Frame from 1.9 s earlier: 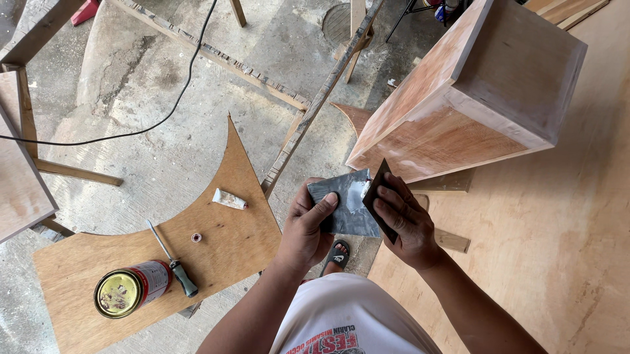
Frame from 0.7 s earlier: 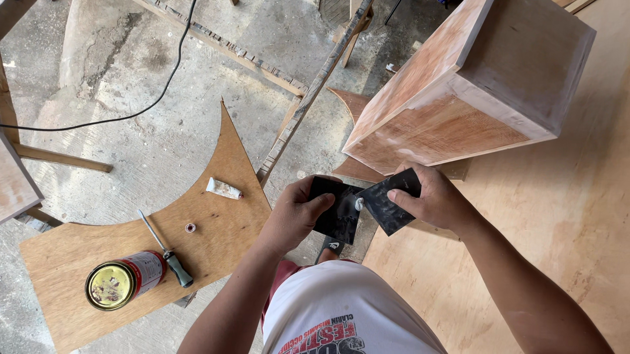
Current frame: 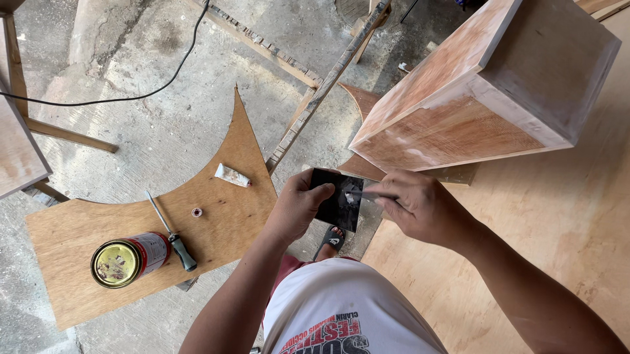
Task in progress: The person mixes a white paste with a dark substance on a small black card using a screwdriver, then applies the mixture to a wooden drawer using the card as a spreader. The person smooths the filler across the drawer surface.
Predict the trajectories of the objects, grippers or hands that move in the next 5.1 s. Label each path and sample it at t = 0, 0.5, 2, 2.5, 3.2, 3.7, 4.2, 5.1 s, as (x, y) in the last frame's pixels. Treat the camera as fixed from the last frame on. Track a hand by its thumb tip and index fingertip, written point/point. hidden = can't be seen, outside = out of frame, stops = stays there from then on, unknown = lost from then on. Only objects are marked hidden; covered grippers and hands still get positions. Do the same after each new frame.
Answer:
black rectangular spreader card: (374, 196) (372, 201) (381, 197) (381, 198) (386, 192) (376, 205) (390, 191) (375, 194)
left hand: (338, 189)/(340, 186) (329, 188)/(328, 183) (326, 190)/(327, 181) (333, 188)/(334, 179) (338, 195)/(337, 186) (332, 191)/(330, 184) (340, 191)/(339, 181) (335, 186)/(334, 180)
right hand: (380, 200)/(366, 195) (383, 213)/(353, 208) (392, 210)/(362, 212) (393, 209)/(364, 211) (403, 204)/(370, 203) (388, 215)/(359, 220) (401, 200)/(373, 202) (387, 204)/(360, 206)

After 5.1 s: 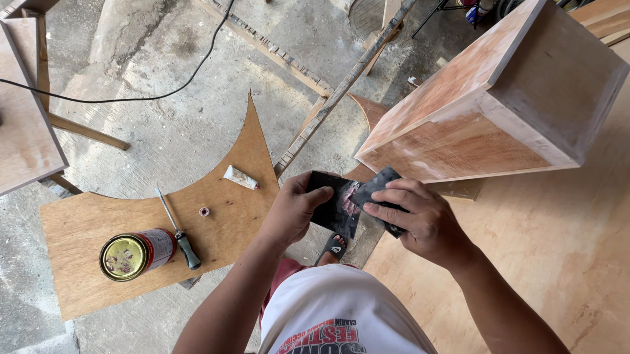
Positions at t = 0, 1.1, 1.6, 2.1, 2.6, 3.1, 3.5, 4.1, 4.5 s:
dark square metal scraper card: (333, 205) (340, 207) (340, 209) (339, 204) (330, 176) (359, 188) (358, 189) (366, 215) (349, 199)
black rectangular spreader card: (382, 201) (395, 188) (378, 189) (374, 198) (401, 190) (400, 199) (403, 175) (416, 204) (431, 194)
left hand: (343, 191)/(342, 185) (337, 203)/(347, 183) (337, 190)/(347, 179) (334, 184)/(344, 176) (325, 164)/(326, 152) (356, 172)/(356, 174) (351, 170)/(351, 171) (365, 194)/(368, 190) (348, 180)/(346, 186)
right hand: (393, 211)/(367, 211) (398, 182)/(400, 178) (380, 181)/(382, 174) (374, 194)/(376, 186) (411, 199)/(399, 186) (404, 211)/(388, 201) (417, 184)/(405, 167) (410, 197)/(414, 188) (428, 190)/(432, 181)

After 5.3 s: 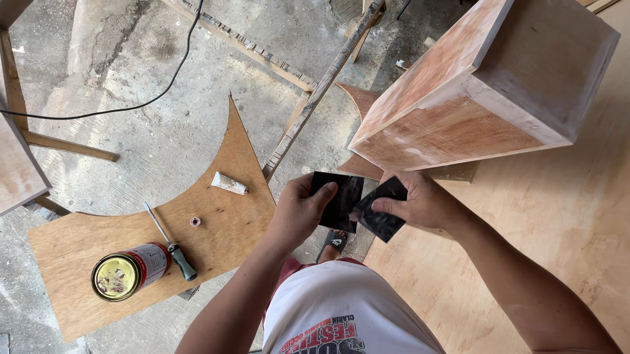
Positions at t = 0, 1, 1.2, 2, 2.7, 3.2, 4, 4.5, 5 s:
dark square metal scraper card: (336, 202) (345, 188) (353, 201) (337, 205) (341, 204) (338, 205) (356, 205) (387, 198) (426, 176)
black rectangular spreader card: (382, 208) (391, 193) (392, 188) (395, 189) (389, 208) (383, 213) (399, 206) (440, 191) (478, 174)
left hand: (343, 187)/(343, 197) (341, 173)/(339, 174) (345, 182)/(343, 182) (346, 190)/(345, 200) (337, 190)/(341, 195) (341, 189)/(342, 190) (359, 188)/(358, 186) (391, 182)/(389, 183) (437, 158)/(432, 161)
right hand: (373, 204)/(381, 197) (390, 201)/(377, 191) (385, 187)/(377, 175) (399, 189)/(403, 164) (391, 210)/(394, 185) (393, 223)/(367, 218) (418, 220)/(383, 214) (460, 206)/(425, 202) (491, 187)/(464, 187)

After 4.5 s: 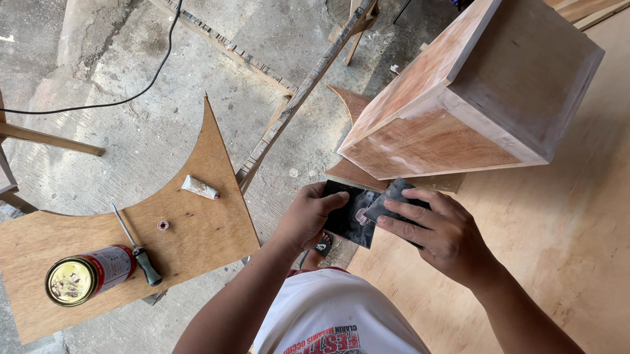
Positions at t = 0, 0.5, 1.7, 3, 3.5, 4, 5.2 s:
dark square metal scraper card: (348, 213) (388, 193) (488, 112) (483, 134) (485, 128) (486, 132) (521, 105)
black rectangular spreader card: (397, 210) (438, 194) (550, 123) (550, 130) (560, 131) (553, 130) (564, 128)
left hand: (352, 197)/(351, 198) (399, 175)/(396, 177) (500, 99)/(496, 100) (502, 124)/(496, 126) (501, 117)/(495, 119) (507, 120)/(501, 123) (522, 92)/(524, 98)
right hand: (417, 227)/(379, 221) (450, 208)/(421, 207) (552, 144)/(533, 117) (550, 142)/(529, 133) (556, 141)/(538, 135) (550, 140)/(531, 133) (568, 141)/(562, 127)

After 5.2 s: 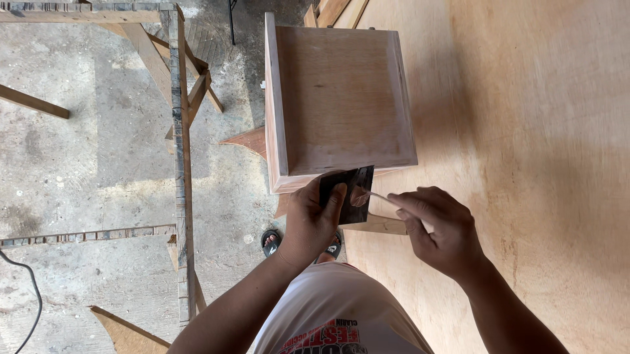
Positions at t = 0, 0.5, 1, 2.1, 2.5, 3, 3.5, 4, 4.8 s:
dark square metal scraper card: (346, 196) (345, 199) (339, 207) (339, 164) (353, 178) (367, 184) (343, 182) (348, 203) (345, 203)
black rectangular spreader card: (392, 201) (396, 191) (372, 194) (384, 228) (387, 196) (407, 193) (412, 182) (426, 193) (395, 208)
left hand: (339, 185)/(345, 184) (342, 186)/(347, 188) (338, 191)/(338, 201) (334, 146)/(337, 159) (345, 163)/(345, 168) (360, 162)/(358, 170) (333, 161)/(331, 164) (346, 185)/(348, 189) (336, 187)/(338, 198)
right hand: (402, 210)/(389, 202) (397, 181)/(391, 182) (375, 187)/(371, 189) (387, 225)/(378, 225) (391, 220)/(376, 219) (407, 206)/(395, 203) (416, 184)/(421, 160) (430, 186)/(434, 177) (401, 206)/(401, 197)

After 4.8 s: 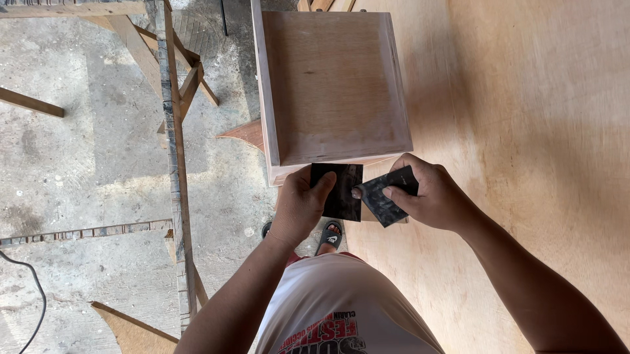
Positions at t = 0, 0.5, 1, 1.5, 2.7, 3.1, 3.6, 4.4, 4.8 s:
dark square metal scraper card: (337, 192) (326, 191) (327, 192) (326, 190) (330, 195) (335, 200) (331, 198) (328, 199) (326, 198)
black rectangular spreader card: (388, 196) (374, 196) (376, 190) (376, 189) (384, 194) (384, 194) (373, 199) (369, 199) (368, 196)
left hand: (327, 176)/(330, 187) (326, 167)/(328, 171) (325, 171)/(328, 171) (327, 168)/(328, 167) (330, 175)/(331, 174) (341, 180)/(340, 179) (336, 179)/(336, 178) (333, 179)/(333, 179) (325, 179)/(326, 183)
right hand: (394, 193)/(393, 184) (380, 206)/(352, 198) (383, 200)/(357, 193) (380, 203)/(356, 196) (391, 209)/(367, 205) (391, 206)/(367, 202) (382, 213)/(358, 210) (377, 213)/(352, 210) (375, 208)/(351, 203)

